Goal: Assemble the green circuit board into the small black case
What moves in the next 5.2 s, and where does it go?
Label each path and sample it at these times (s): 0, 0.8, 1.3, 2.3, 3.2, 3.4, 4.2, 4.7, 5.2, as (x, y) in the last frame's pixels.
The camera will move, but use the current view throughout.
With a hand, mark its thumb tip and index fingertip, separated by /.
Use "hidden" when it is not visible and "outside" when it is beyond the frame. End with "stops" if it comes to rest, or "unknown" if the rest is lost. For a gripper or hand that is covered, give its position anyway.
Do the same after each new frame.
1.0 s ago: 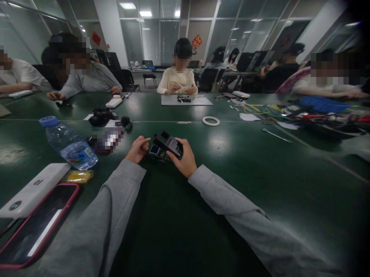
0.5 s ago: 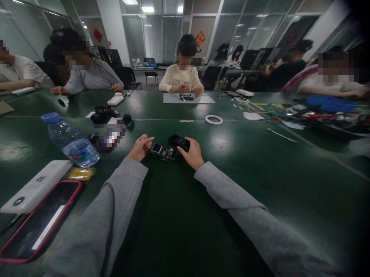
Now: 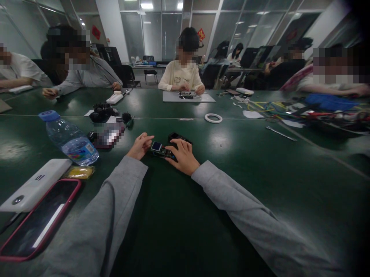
right hand: (167, 158)/(166, 148) (169, 157)/(167, 151) (169, 156)/(170, 146) (170, 154)/(173, 148) (169, 160)/(164, 152) (169, 160)/(164, 152) (165, 159)/(165, 151) (165, 162)/(162, 149) (179, 145)/(180, 137)

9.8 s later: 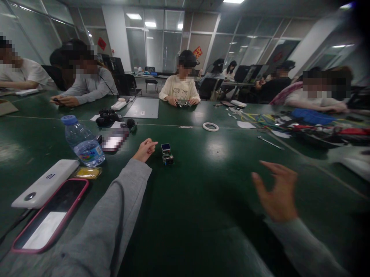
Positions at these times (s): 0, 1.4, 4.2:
right hand: (235, 172)/(239, 159) (176, 154)/(174, 148) unknown

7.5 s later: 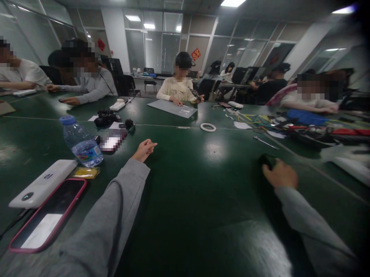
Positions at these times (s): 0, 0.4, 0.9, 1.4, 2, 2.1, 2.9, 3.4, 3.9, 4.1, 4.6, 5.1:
green circuit board in black housing: (270, 163) (166, 151) (162, 154) (162, 154) (161, 155) (161, 157) (158, 160) stops
right hand: (265, 165)/(276, 162) (170, 158)/(168, 147) (171, 159)/(168, 148) (171, 159)/(171, 151) (169, 163)/(172, 158) (168, 165)/(171, 160) (164, 170)/(166, 167) (165, 170)/(165, 166) stops

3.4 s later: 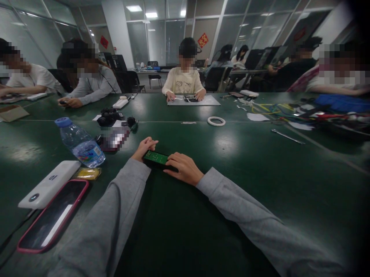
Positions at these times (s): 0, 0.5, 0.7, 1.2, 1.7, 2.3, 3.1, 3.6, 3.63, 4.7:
right hand: (166, 171)/(167, 166) (166, 172)/(167, 166) (166, 171)/(167, 165) (165, 172)/(167, 165) (166, 173)/(167, 165) (166, 171)/(166, 164) (166, 169)/(167, 164) (170, 163)/(169, 162) stops

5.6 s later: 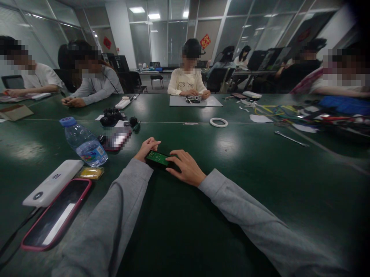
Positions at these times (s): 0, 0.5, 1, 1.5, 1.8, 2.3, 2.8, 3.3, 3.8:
green circuit board in black housing: (160, 159) (160, 159) (160, 159) (160, 159) (160, 159) (161, 158) (163, 156) (167, 154) (172, 150)
left hand: (161, 142)/(150, 144) (161, 142)/(151, 144) (161, 142)/(151, 144) (161, 142)/(150, 144) (161, 142)/(151, 144) (161, 143)/(151, 144) (161, 143)/(151, 144) (162, 142)/(154, 143) (166, 147)/(165, 142)
right hand: (168, 170)/(167, 160) (167, 171)/(164, 157) (168, 170)/(163, 158) (168, 170)/(164, 157) (168, 169)/(164, 156) (170, 166)/(166, 155) (171, 165)/(169, 150) (178, 159)/(174, 146) (182, 157)/(179, 145)

